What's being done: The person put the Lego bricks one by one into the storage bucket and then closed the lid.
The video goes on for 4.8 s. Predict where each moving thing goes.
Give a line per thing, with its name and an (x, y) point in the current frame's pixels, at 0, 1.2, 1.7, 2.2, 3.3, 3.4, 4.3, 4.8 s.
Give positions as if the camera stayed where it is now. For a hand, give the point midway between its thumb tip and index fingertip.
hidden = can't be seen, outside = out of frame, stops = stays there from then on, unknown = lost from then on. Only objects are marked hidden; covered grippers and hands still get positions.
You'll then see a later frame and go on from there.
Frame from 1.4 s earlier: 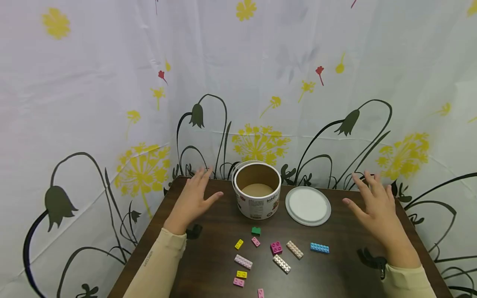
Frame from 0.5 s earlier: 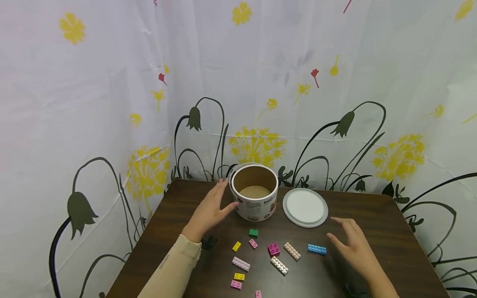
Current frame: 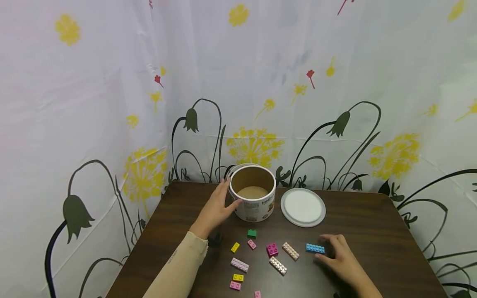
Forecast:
long blue Lego brick: (315, 248) (315, 247) (315, 246) (313, 233) (250, 180) (251, 181) (253, 191) (254, 196)
right hand: (307, 243) (309, 245) (309, 245) (306, 233) (245, 181) (245, 182) (243, 183) (245, 186)

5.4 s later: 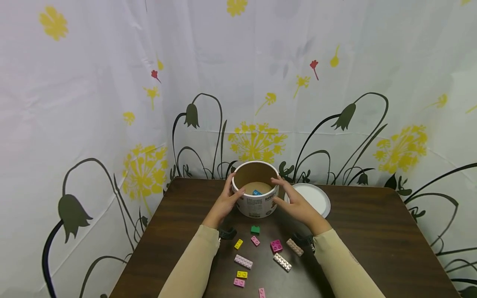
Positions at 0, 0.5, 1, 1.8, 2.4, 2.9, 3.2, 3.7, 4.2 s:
long cream Lego brick: (295, 248) (295, 248) (295, 248) (294, 247) (304, 232) (305, 230) (302, 230) (289, 210) (257, 170)
right hand: (263, 189) (274, 197) (281, 222) (281, 243) (295, 232) (296, 230) (293, 230) (282, 213) (252, 175)

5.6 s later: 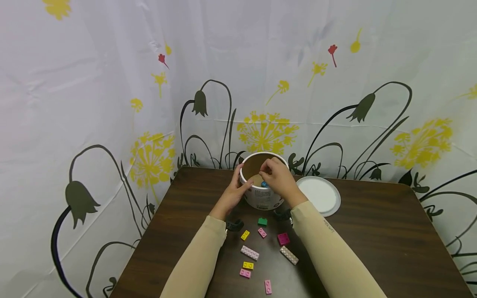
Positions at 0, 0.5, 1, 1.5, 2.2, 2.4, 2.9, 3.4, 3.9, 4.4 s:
small light pink Lego brick: (268, 286) (268, 286) (268, 286) (268, 286) (268, 286) (268, 286) (266, 283) (268, 282) (267, 281) (282, 214)
right hand: (252, 172) (254, 172) (265, 178) (273, 187) (254, 262) (251, 279) (254, 284) (256, 280) (255, 277) (272, 215)

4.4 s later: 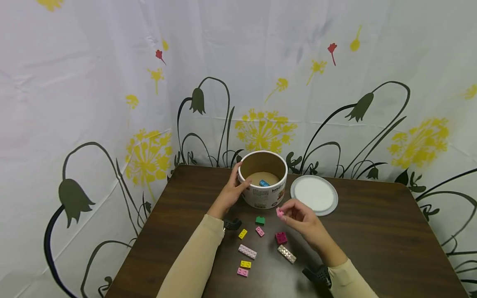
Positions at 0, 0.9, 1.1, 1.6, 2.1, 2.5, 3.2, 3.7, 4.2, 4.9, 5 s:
small light pink Lego brick: (280, 214) (261, 173) (262, 171) (260, 182) hidden hidden hidden hidden hidden hidden hidden
right hand: (270, 214) (251, 172) (251, 173) (250, 173) (249, 174) (250, 176) (258, 190) (268, 220) (276, 244) (275, 255) (276, 256)

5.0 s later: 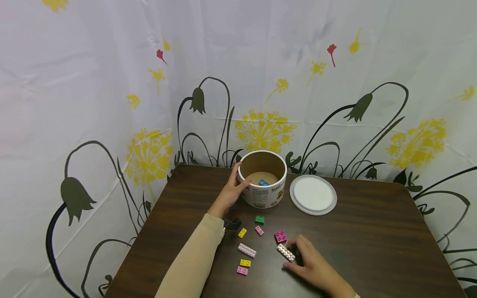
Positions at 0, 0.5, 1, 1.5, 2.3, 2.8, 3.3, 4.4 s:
long cream Lego brick: (285, 252) (286, 252) (286, 253) (287, 252) (274, 197) (267, 158) (259, 166) (258, 182)
right hand: (276, 254) (279, 252) (279, 251) (279, 251) (267, 198) (260, 159) (251, 166) (251, 166)

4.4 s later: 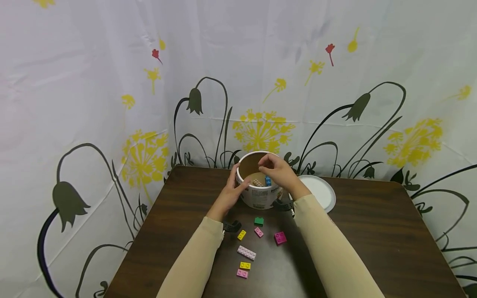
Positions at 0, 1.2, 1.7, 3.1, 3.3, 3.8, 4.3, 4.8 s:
square magenta Lego brick: (280, 238) (280, 238) (280, 238) (279, 242) (284, 238) (284, 238) (284, 232) (277, 183)
right hand: (250, 167) (270, 181) (270, 215) (269, 239) (272, 237) (273, 235) (272, 228) (266, 180)

